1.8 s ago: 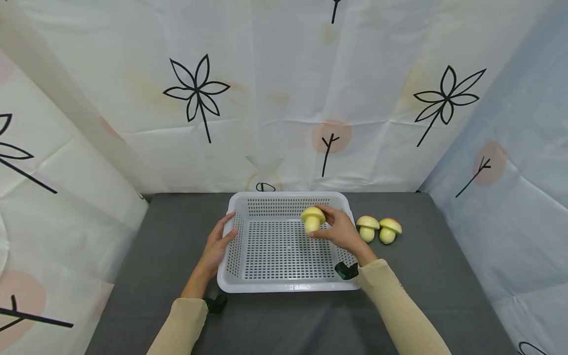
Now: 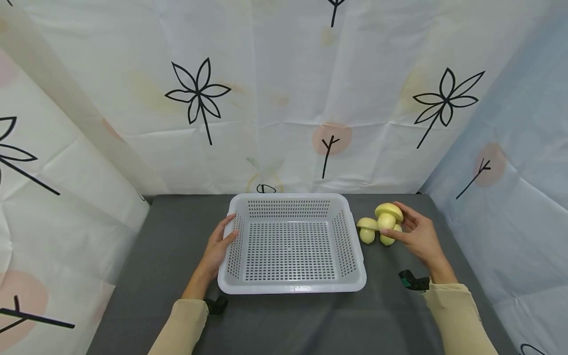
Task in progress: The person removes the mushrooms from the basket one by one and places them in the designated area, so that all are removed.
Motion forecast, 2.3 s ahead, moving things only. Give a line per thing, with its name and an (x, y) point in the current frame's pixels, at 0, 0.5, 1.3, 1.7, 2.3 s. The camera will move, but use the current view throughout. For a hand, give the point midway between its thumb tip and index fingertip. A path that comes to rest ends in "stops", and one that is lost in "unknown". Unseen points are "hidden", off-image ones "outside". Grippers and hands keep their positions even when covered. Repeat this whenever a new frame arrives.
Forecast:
yellow toy mushroom: (388, 217) (403, 222) (412, 232) stops
right hand: (389, 216) (404, 220) (412, 232) stops

